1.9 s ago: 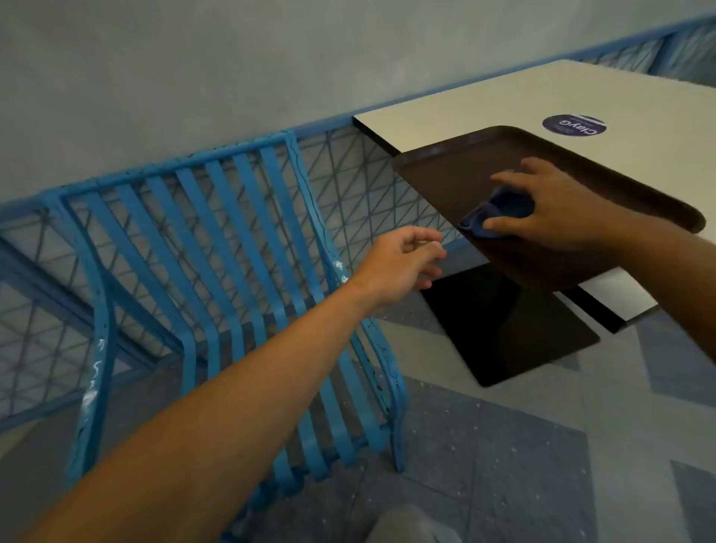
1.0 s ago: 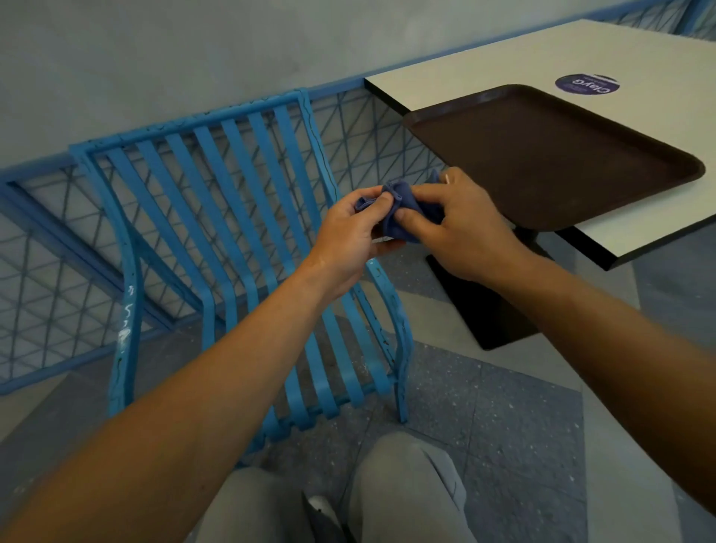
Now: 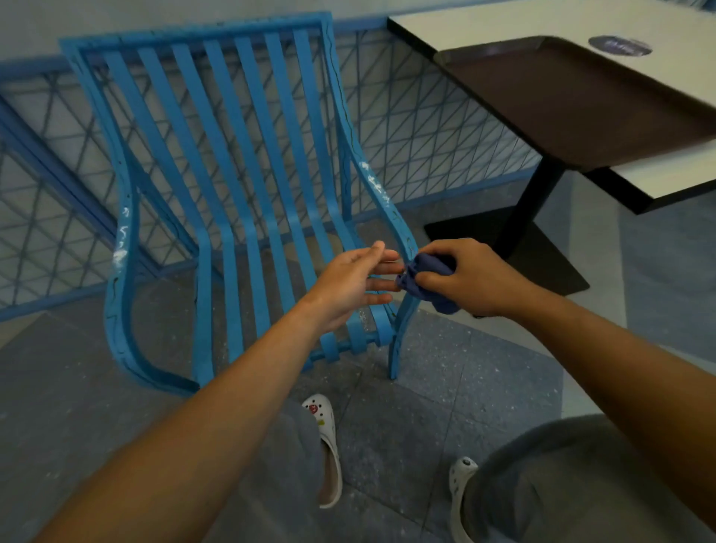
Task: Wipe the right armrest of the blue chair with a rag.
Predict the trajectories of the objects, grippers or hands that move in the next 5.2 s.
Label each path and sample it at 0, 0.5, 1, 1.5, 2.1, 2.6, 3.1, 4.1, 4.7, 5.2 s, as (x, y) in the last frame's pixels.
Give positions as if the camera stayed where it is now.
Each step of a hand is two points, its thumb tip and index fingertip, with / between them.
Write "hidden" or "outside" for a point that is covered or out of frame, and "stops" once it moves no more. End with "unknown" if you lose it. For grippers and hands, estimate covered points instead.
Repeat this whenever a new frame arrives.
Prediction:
dark blue rag: (430, 280) (444, 234) (428, 222) (426, 234) (423, 229) (426, 219) (410, 210) (407, 227) (398, 246) (409, 220)
left hand: (381, 244)/(399, 258) (388, 237)/(398, 244) (391, 227)/(391, 228) (392, 232)/(388, 225) (386, 234)/(386, 226) (382, 231)/(380, 218) (379, 238)/(377, 218) (381, 225)/(383, 214) (367, 223)/(371, 219) (366, 225)/(370, 217)
right hand: (417, 275)/(412, 263) (440, 227)/(440, 225) (418, 215)/(415, 202) (413, 230)/(415, 223) (411, 219)/(411, 217) (420, 201)/(418, 210) (399, 200)/(399, 203) (396, 215)/(394, 229) (382, 234)/(382, 242) (399, 202)/(401, 207)

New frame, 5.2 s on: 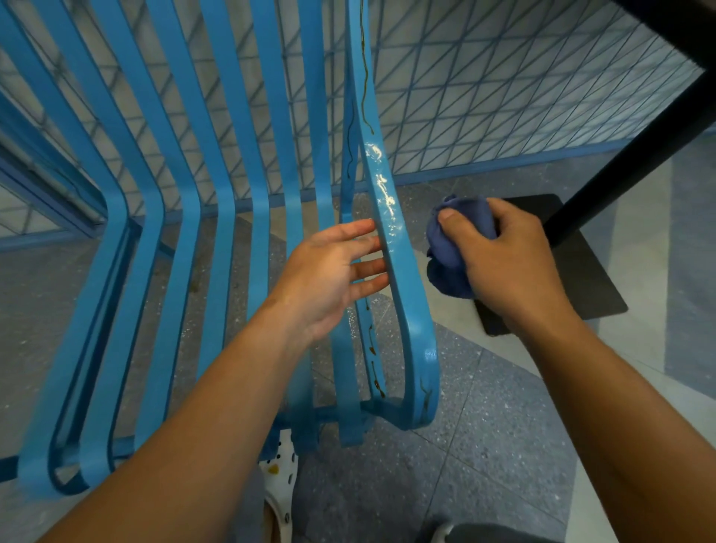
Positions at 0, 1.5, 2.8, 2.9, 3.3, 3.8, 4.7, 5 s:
dark blue rag: (459, 244) (421, 250) (415, 264) (408, 237) (419, 194) (399, 190) (414, 164) (389, 173)
left hand: (378, 238)/(385, 223) (403, 304)/(388, 242) (361, 290)/(377, 229) (364, 286)/(379, 224) (388, 259)/(384, 206) (396, 250)/(382, 208) (386, 242)/(378, 200) (391, 240)/(378, 198)
right hand: (447, 208)/(446, 215) (405, 236)/(408, 228) (387, 258)/(380, 258) (383, 230)/(383, 233) (398, 175)/(399, 179) (380, 185)/(375, 185) (399, 149)/(394, 160) (372, 166)/(366, 168)

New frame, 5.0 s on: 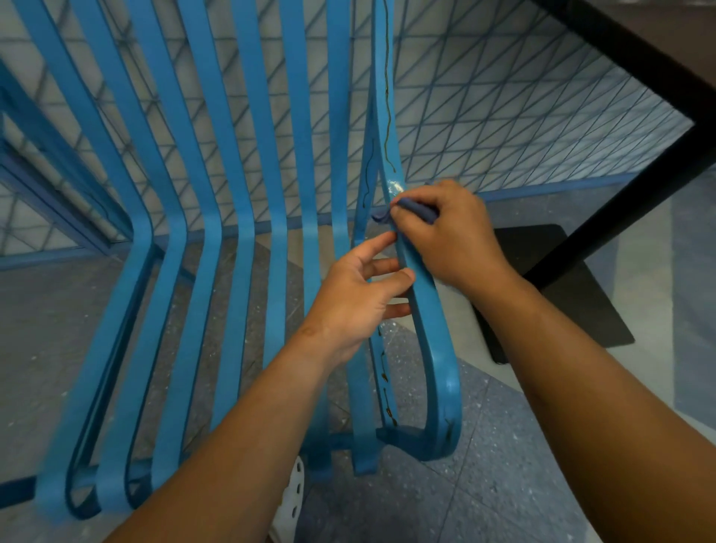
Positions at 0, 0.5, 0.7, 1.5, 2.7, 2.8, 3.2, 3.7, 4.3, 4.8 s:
dark blue rag: (412, 210) (415, 180) (434, 166) (403, 207) (484, 448) (486, 458) (475, 438) (466, 440) stops
left hand: (413, 273)/(399, 232) (411, 276)/(401, 236) (411, 277)/(402, 234) (392, 312)/(397, 262) (415, 369)/(425, 376) (429, 382)/(429, 377) (425, 375)/(431, 378) (408, 361)/(420, 360) (448, 401)/(442, 376) (440, 382)/(438, 382)
right hand: (396, 203)/(390, 205) (397, 173)/(397, 181) (417, 150)/(413, 159) (385, 203)/(381, 207) (453, 435)/(465, 432) (456, 449)/(465, 444) (445, 434)/(456, 424) (428, 452)/(464, 436) (437, 466)/(451, 442) (430, 462)/(454, 440)

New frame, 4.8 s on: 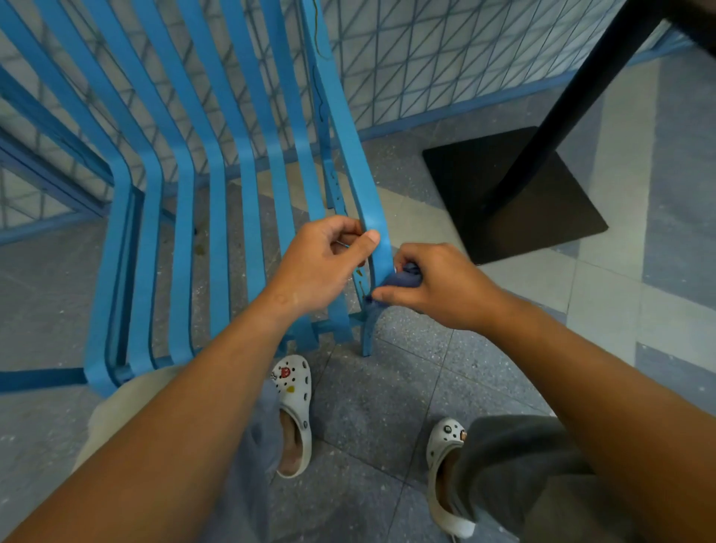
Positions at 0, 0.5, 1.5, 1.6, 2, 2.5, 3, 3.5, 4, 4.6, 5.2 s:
dark blue rag: (404, 279) (400, 267) (402, 276) (406, 269) (402, 262) (371, 227) (371, 240) (373, 241) (371, 250) (374, 244) (371, 249)
left hand: (373, 231)/(375, 234) (370, 215)/(367, 215) (387, 250)/(387, 243) (390, 243)/(390, 236) (387, 233)/(389, 227) (354, 200)/(358, 194) (356, 207)/(358, 210) (353, 209)/(355, 214) (354, 223)/(361, 219) (358, 227)/(358, 229) (362, 227)/(360, 233)
right hand: (372, 293)/(394, 280) (375, 276)/(395, 262) (378, 284)/(399, 269) (383, 276)/(404, 261) (380, 266)/(401, 253) (350, 233)/(370, 218) (353, 249)/(371, 236) (354, 256)/(368, 240) (351, 259)/(363, 250) stops

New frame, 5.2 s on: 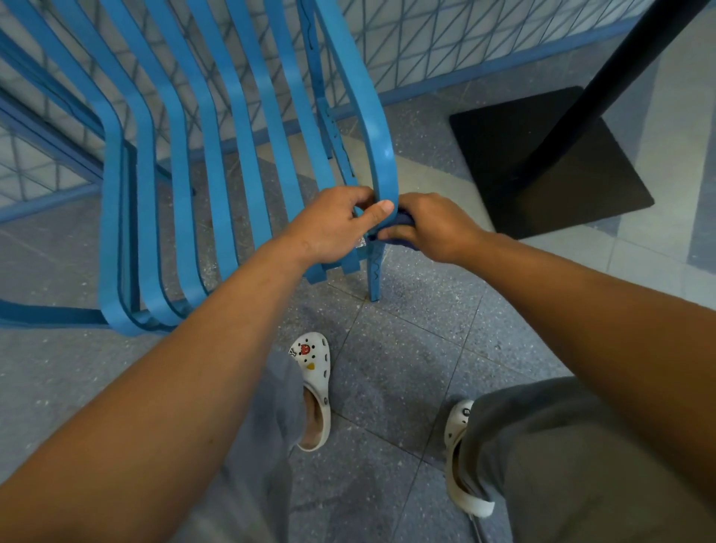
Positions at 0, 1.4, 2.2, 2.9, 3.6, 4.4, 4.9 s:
dark blue rag: (398, 226) (392, 260) (393, 255) (387, 266) (391, 258) (384, 272) (382, 274)
left hand: (391, 202)/(388, 208) (383, 225)/(387, 214) (383, 224)/(385, 207) (383, 237)/(358, 224) (378, 241)/(356, 224) stops
right hand: (374, 234)/(385, 222) (383, 250)/(387, 247) (380, 250)/(388, 247) (378, 265)/(385, 262) (382, 257)/(387, 254) (375, 268)/(384, 265) (374, 273)/(382, 270)

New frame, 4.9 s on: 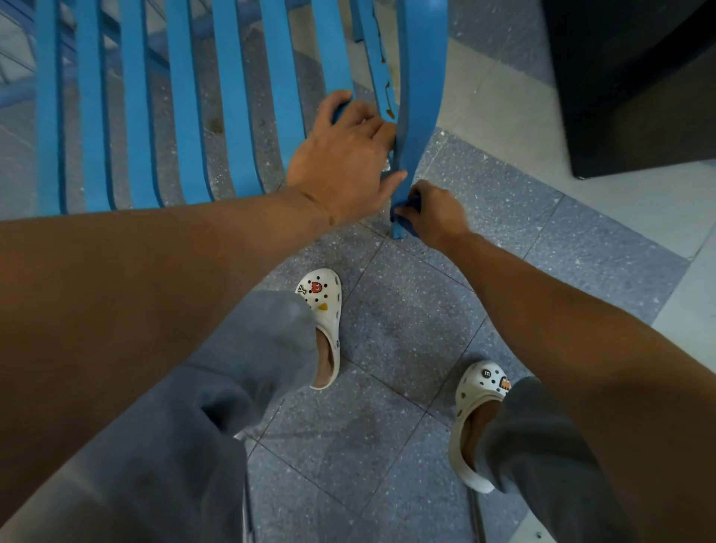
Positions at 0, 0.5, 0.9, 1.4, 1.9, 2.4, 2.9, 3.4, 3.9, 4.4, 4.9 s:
dark blue rag: (408, 210) (405, 215) (409, 213) (420, 218) (419, 219) (412, 226) (409, 225) (405, 224) (401, 245) (405, 250) (398, 248)
right hand: (399, 208)/(409, 205) (398, 218)/(408, 216) (398, 212)/(408, 209) (400, 214)/(411, 208) (399, 215)/(413, 215) (397, 219)/(407, 222) (398, 225)/(409, 217) (398, 219)/(409, 218) (398, 234)/(404, 237) (414, 234)/(424, 235) (403, 236)/(403, 236)

